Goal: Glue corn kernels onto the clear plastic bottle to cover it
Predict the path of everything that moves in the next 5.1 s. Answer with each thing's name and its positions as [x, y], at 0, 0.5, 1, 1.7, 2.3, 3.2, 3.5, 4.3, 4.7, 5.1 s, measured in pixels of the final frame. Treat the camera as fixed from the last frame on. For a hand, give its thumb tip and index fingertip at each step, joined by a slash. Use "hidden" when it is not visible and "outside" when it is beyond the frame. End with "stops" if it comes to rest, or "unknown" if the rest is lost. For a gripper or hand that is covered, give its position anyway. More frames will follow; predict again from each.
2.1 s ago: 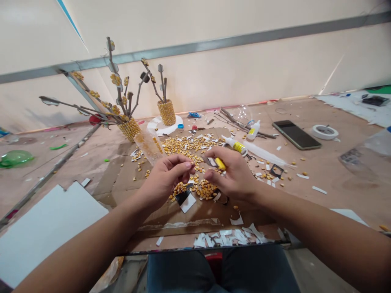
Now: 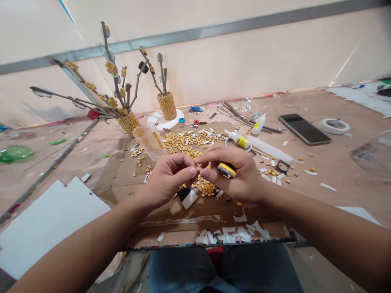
yellow and black utility knife: [225, 170] [224, 168] [221, 161] [227, 149] [219, 149] [219, 153] [221, 158] [222, 160] [223, 160] [228, 145]
clear plastic bottle with a row of kernels: [150, 141] [150, 141] [150, 141] [151, 142] [181, 153] [186, 160] [186, 161] [189, 161] [190, 161] [169, 144]
left hand: [203, 169]/[195, 176] [207, 171]/[197, 176] [206, 172]/[199, 177] [150, 142]/[147, 117] [173, 152]/[170, 128] [181, 156]/[178, 132] [182, 156]/[179, 133] [186, 156]/[178, 134] [186, 157]/[179, 134] [167, 146]/[159, 121]
right hand: [201, 173]/[198, 169] [203, 171]/[203, 172] [205, 169]/[206, 169] [204, 162]/[205, 161] [204, 161]/[208, 162] [204, 171]/[207, 172] [206, 171]/[208, 174] [206, 168]/[212, 171] [207, 166]/[217, 171] [211, 155]/[216, 159]

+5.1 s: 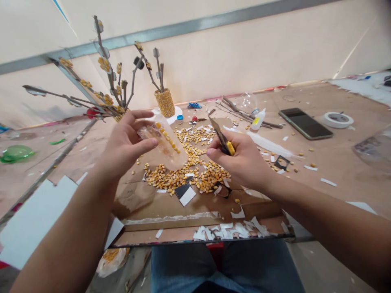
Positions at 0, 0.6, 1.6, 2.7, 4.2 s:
yellow and black utility knife: [224, 142] [221, 148] [220, 144] [207, 174] [208, 168]
clear plastic bottle with a row of kernels: [165, 142] [149, 143] [146, 141] stops
left hand: [162, 143]/[154, 118] [153, 147]/[147, 119] [171, 164]/[174, 163] [198, 174]/[194, 179] [199, 167]/[191, 174]
right hand: [207, 152]/[212, 156] [206, 152]/[211, 156] [206, 148]/[211, 153] [206, 173]/[191, 174] [192, 176]/[213, 171]

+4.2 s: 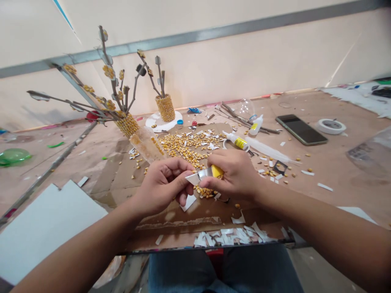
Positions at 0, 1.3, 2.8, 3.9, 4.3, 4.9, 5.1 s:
yellow and black utility knife: [210, 173] [220, 168] [217, 148] [218, 144] [223, 146] [215, 158] [215, 157]
clear plastic bottle with a row of kernels: [148, 146] [148, 146] [177, 157] [179, 156] [148, 139] [149, 145] [148, 145]
left hand: [202, 172]/[193, 179] [201, 170]/[194, 177] [169, 158]/[167, 133] [168, 154]/[166, 131] [151, 142]/[143, 120] [144, 149]/[145, 123] [142, 144]/[141, 118]
right hand: [194, 181]/[214, 176] [200, 171]/[202, 172] [197, 169]/[201, 166] [200, 161]/[206, 154] [216, 152]/[218, 156] [213, 163]/[215, 165] [213, 161]/[214, 161]

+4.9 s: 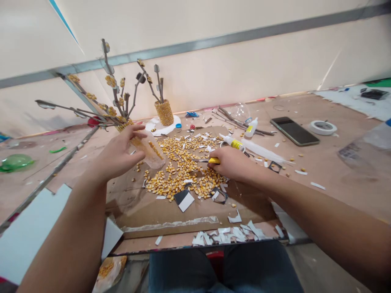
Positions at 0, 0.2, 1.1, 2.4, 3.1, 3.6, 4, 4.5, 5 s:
yellow and black utility knife: [213, 160] [212, 159] [214, 155] [205, 178] [221, 172] [220, 177] [211, 171] [212, 166] [216, 174]
left hand: [144, 152]/[145, 128] [143, 148]/[141, 123] [197, 173]/[199, 172] [194, 176]/[190, 182] [197, 174]/[192, 180] [202, 173]/[196, 179] [199, 176]/[199, 180] [196, 169]/[193, 175] [202, 174]/[196, 182]
right hand: [211, 165]/[213, 167] [210, 163]/[212, 163] [191, 171]/[196, 173] [192, 188]/[211, 184] [199, 174]/[196, 169] [202, 176]/[197, 177] [201, 175]/[200, 176] [199, 171]/[198, 171] [198, 178]/[194, 176]

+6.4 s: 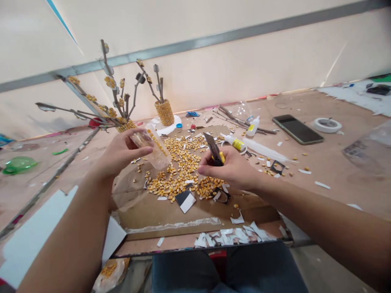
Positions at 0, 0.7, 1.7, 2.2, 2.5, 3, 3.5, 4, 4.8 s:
yellow and black utility knife: [215, 151] [213, 155] [210, 154] [211, 153] [211, 153] [211, 153] [217, 143] [215, 154] [213, 158]
clear plastic bottle with a row of kernels: hidden [177, 162] [181, 162] [180, 161] [180, 161] [182, 161] [164, 147] [146, 150] [146, 150]
right hand: [194, 175]/[202, 172] [195, 179]/[201, 175] [196, 182]/[204, 170] [196, 179]/[204, 169] [195, 179]/[205, 168] [195, 174]/[203, 167] [199, 159]/[208, 159] [201, 160]/[212, 165] [200, 164]/[208, 170]

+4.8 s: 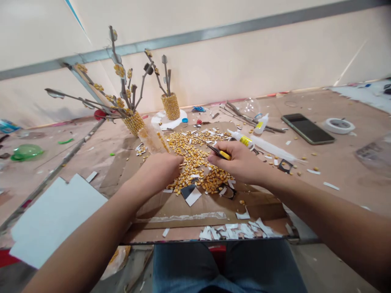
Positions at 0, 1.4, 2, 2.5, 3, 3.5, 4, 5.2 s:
yellow and black utility knife: [221, 152] [219, 165] [213, 167] [213, 171] [229, 155] [231, 168] [225, 153] [233, 166]
clear plastic bottle with a row of kernels: [154, 142] [154, 142] [154, 142] [154, 142] [154, 142] [154, 142] [157, 142] [183, 150]
left hand: [176, 167]/[177, 172] [205, 164]/[200, 169] [205, 161]/[198, 167] [203, 163]/[198, 170] [205, 164]/[200, 171] [200, 160]/[193, 160] [159, 147]/[151, 118] [172, 140]/[179, 134]
right hand: [207, 158]/[215, 164] [206, 175]/[214, 166] [200, 174]/[214, 171] [199, 183]/[216, 178] [210, 156]/[215, 156] [209, 168]/[206, 167] [206, 160]/[211, 162] [213, 166]/[208, 165]

